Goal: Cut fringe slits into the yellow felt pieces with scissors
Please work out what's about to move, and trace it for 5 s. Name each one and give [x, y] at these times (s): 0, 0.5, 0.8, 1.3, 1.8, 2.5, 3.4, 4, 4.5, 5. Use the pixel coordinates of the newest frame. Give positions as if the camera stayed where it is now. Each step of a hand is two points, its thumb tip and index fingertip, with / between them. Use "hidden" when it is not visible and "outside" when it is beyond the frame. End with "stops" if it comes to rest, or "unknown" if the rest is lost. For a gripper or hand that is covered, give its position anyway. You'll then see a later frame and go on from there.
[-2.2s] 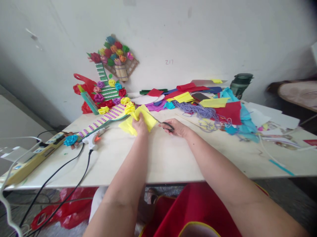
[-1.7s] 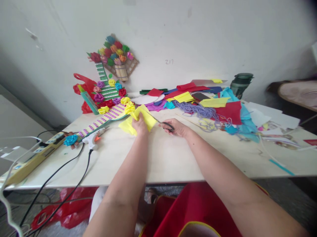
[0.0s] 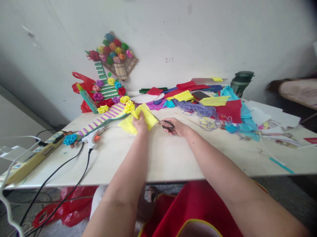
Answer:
left hand: [141, 111]/[141, 112] [142, 111]/[141, 112] [141, 112]/[140, 112] [143, 111]/[142, 112] [144, 111]/[143, 112] [143, 111]/[143, 112] [145, 111]/[144, 113] [148, 111]/[147, 112] stops

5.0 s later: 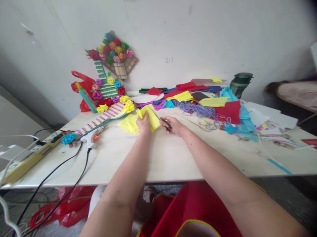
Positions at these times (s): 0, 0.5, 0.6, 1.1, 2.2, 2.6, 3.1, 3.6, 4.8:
left hand: [147, 111]/[147, 112] [150, 111]/[149, 112] [150, 111]/[149, 112] [150, 112]/[149, 112] [154, 112]/[152, 113] [153, 112]/[153, 113] stops
right hand: [160, 122]/[159, 120] [160, 121]/[160, 120] [160, 121]/[160, 120] [160, 122]/[160, 119] [161, 118]/[162, 114] [161, 119]/[161, 115] stops

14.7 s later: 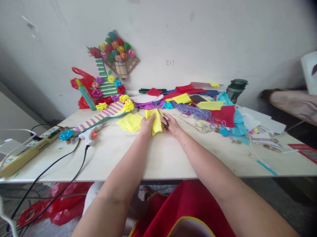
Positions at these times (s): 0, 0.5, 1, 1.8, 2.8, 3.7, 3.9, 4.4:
black-handled scissors: [162, 118] [169, 118] [169, 121] [170, 123] stops
stack of yellow felt pieces: [155, 121] [155, 122] [160, 124] [159, 123] [161, 118] stops
left hand: [156, 114]/[155, 116] [158, 114]/[156, 116] [163, 118]/[162, 119] [161, 117]/[159, 117] [156, 114]/[155, 116] [153, 113]/[153, 118] stops
right hand: [160, 117]/[161, 113] [164, 120]/[169, 120] [168, 123]/[171, 121] [167, 112]/[167, 120] [171, 113]/[171, 118] [172, 112]/[172, 117] [172, 112]/[172, 117] [170, 113]/[170, 114]

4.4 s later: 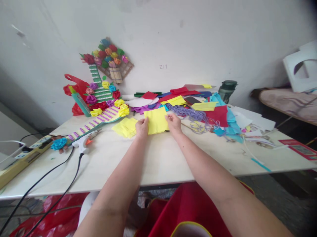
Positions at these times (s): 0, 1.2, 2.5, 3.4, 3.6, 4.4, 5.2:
stack of yellow felt pieces: [157, 121] [158, 123] [129, 125] [126, 126] stops
single yellow felt square: hidden hidden [164, 117] [162, 119] [158, 120] [147, 120] [147, 120]
left hand: [148, 117]/[149, 121] [152, 118]/[147, 124] [120, 124]/[119, 124] [150, 114]/[149, 115] [151, 119]/[150, 121] [144, 118]/[143, 119] [144, 118]/[143, 118]
right hand: [165, 116]/[166, 117] [166, 116]/[169, 122] [174, 113]/[173, 118] [171, 114]/[171, 119] [172, 112]/[168, 117] [173, 123]/[171, 123] [179, 117]/[177, 118]

